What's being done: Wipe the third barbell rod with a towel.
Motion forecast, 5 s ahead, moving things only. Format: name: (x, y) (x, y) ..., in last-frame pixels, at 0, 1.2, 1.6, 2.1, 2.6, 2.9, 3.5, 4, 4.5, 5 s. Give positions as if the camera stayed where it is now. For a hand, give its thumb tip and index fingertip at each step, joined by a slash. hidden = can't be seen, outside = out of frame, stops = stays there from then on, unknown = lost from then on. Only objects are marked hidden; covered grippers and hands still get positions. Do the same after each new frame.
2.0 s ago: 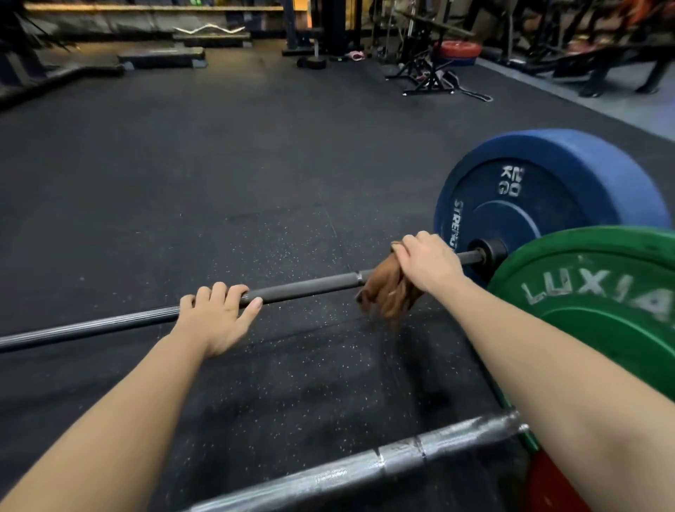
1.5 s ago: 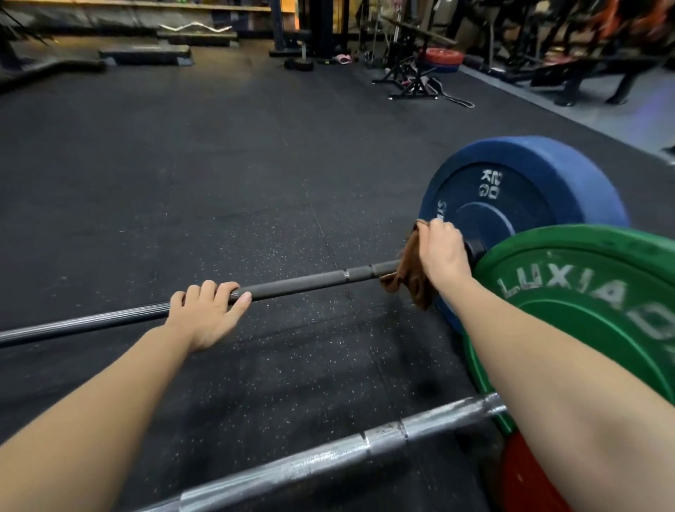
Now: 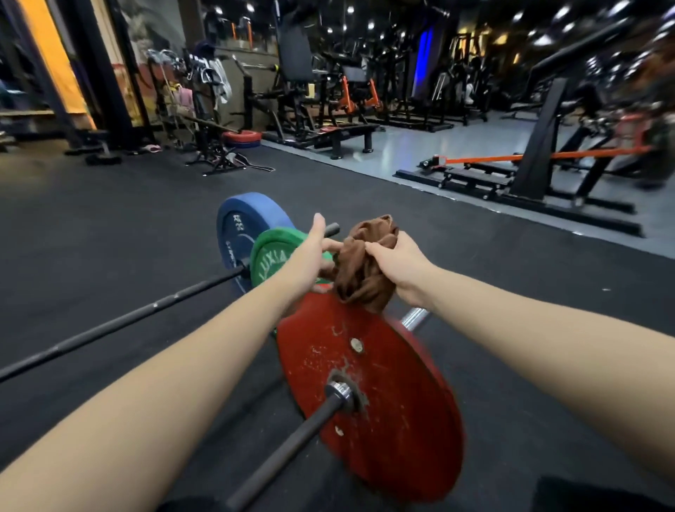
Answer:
brown towel: (365, 264) (406, 306) (426, 294) (389, 330) (419, 305) (396, 326) (428, 305) (388, 342) (403, 332) (380, 336)
left hand: (319, 214)/(350, 248) (401, 268)/(378, 305) (404, 273)/(379, 307) (398, 273)/(374, 301) (401, 274)/(373, 301) (395, 268)/(370, 295) (394, 271)/(372, 296) (394, 270)/(369, 296) (397, 272)/(370, 298) (399, 275)/(368, 300)
right hand: (356, 241)/(367, 240) (403, 313)/(407, 302) (420, 292)/(426, 284) (389, 338)/(388, 323) (421, 306)/(422, 296) (403, 343)/(395, 324) (432, 302)/(427, 291) (389, 358)/(385, 342) (402, 322)/(399, 310) (380, 363)/(367, 346)

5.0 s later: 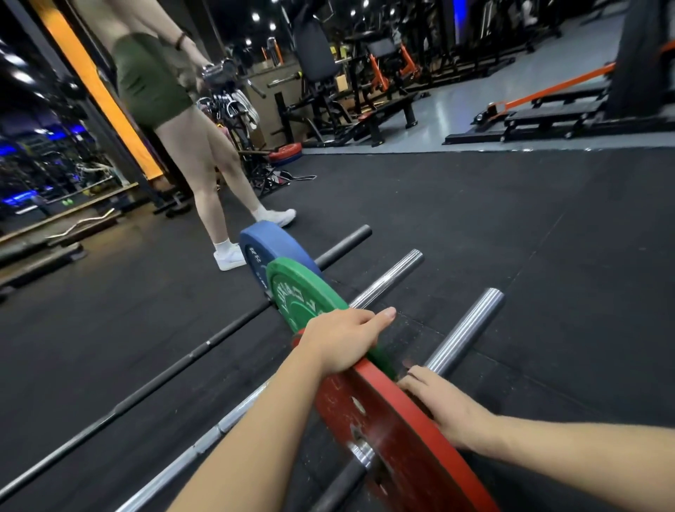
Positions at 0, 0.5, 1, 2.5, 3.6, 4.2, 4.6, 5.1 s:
brown towel: (407, 376) (417, 375) (419, 395) (479, 350) (477, 359) (436, 423) (501, 326) (466, 357)
left hand: (394, 309)/(366, 344) (402, 311)/(371, 348) (414, 307)/(386, 366) (393, 303)/(373, 351) (389, 300)/(373, 352) (389, 297)/(373, 350) (385, 296)/(373, 344) (385, 295)/(373, 343)
right hand: (411, 412)/(391, 390) (426, 387)/(409, 366) (420, 418)/(400, 386) (497, 314)/(485, 323) (488, 323)/(481, 334) (432, 407)/(433, 415) (519, 289)/(517, 295) (458, 335)/(466, 335)

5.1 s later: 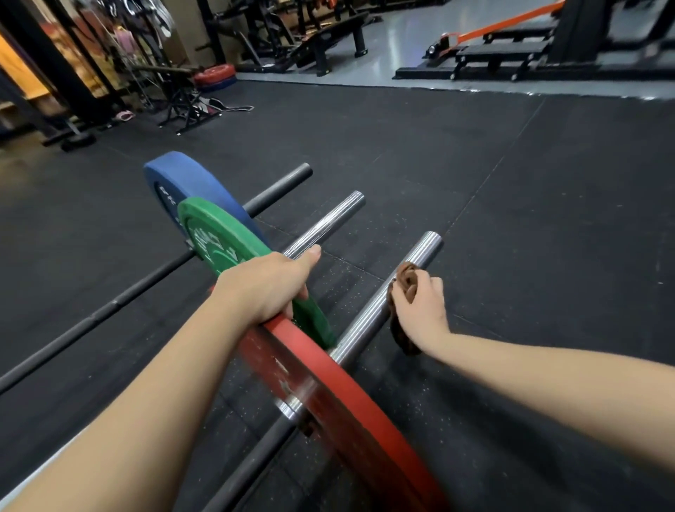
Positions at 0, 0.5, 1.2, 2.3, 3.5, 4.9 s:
brown towel: (404, 304) (422, 273) (368, 355) (412, 255) (362, 348) (434, 257)
left hand: (315, 242)/(303, 297) (317, 242)/(303, 300) (312, 240)/(302, 296) (309, 239)/(301, 292) (303, 237)/(300, 289) (390, 289)/(342, 336)
right hand: (397, 282)/(405, 282) (428, 241)/(439, 237) (347, 332)/(364, 338) (420, 245)/(430, 232) (347, 337)/(359, 329) (432, 244)/(436, 224)

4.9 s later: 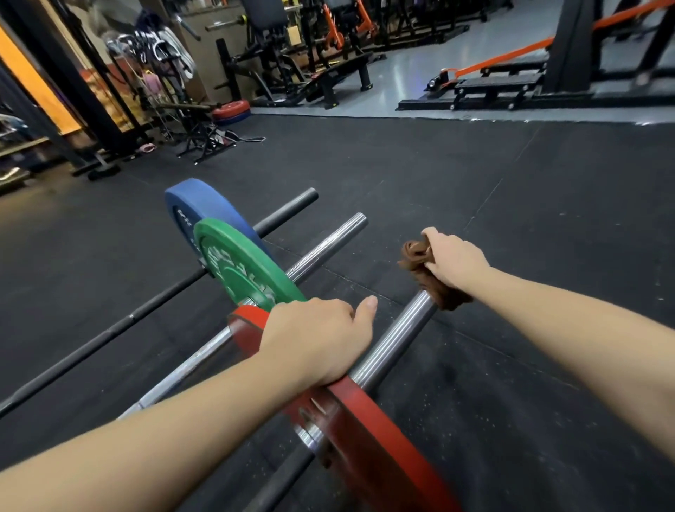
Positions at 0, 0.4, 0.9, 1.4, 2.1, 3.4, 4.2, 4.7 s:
brown towel: (428, 272) (393, 307) (386, 313) (345, 346) (347, 362) (369, 269) (323, 260) (316, 259)
left hand: (377, 294)/(335, 337) (363, 290)/(364, 299) (364, 280)/(347, 326) (325, 287)/(314, 327) (331, 293)/(320, 333) (284, 200)/(271, 225) (291, 213)/(272, 235) (292, 212)/(273, 234)
right hand: (426, 259)/(429, 241) (379, 308)/(391, 306) (374, 310)/(386, 305) (337, 355)/(345, 346) (330, 378)/(339, 364) (374, 243)/(380, 244) (320, 246)/(330, 241) (310, 262)/(317, 254)

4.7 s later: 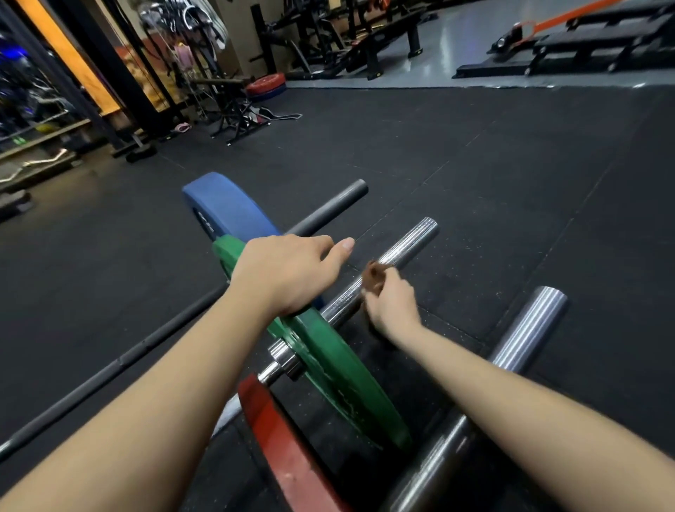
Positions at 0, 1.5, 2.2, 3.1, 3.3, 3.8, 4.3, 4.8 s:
brown towel: (373, 287) (390, 244) (374, 265) (372, 287) (409, 243) (404, 265) (414, 255) (399, 268)
left hand: (352, 238)/(321, 265) (343, 229)/(312, 260) (341, 228)/(315, 259) (341, 237)/(314, 263) (341, 240)/(311, 268) (341, 240)/(308, 267) (342, 240)/(315, 260) (336, 234)/(310, 259)
right hand: (365, 292)/(375, 279) (392, 243)/(398, 233) (388, 260)/(381, 253) (389, 261)/(383, 251) (428, 235)/(433, 226) (426, 237)/(417, 253) (435, 226)/(428, 241) (414, 238)/(424, 254)

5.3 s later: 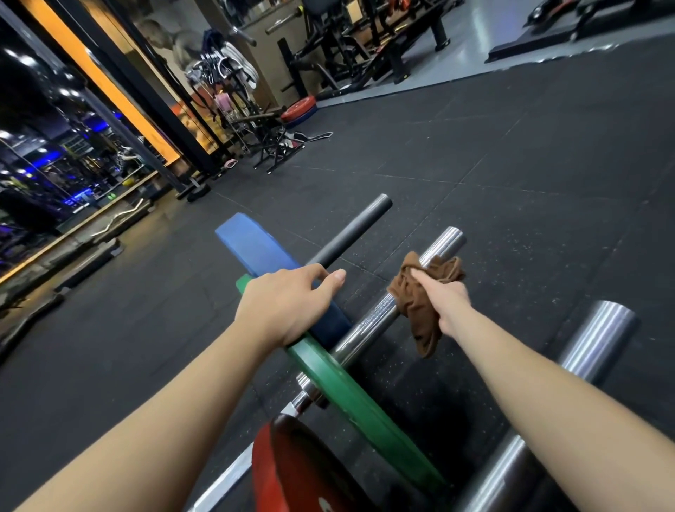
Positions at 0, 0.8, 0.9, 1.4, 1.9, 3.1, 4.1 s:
brown towel: (421, 300) (417, 302) (408, 317) (414, 293) (391, 339) (417, 267) (425, 277)
right hand: (407, 266)/(425, 285) (406, 273)/(424, 289) (390, 284)/(411, 300) (415, 259)/(432, 278) (367, 313)/(382, 325) (371, 274)/(390, 270) (371, 277)/(390, 274)

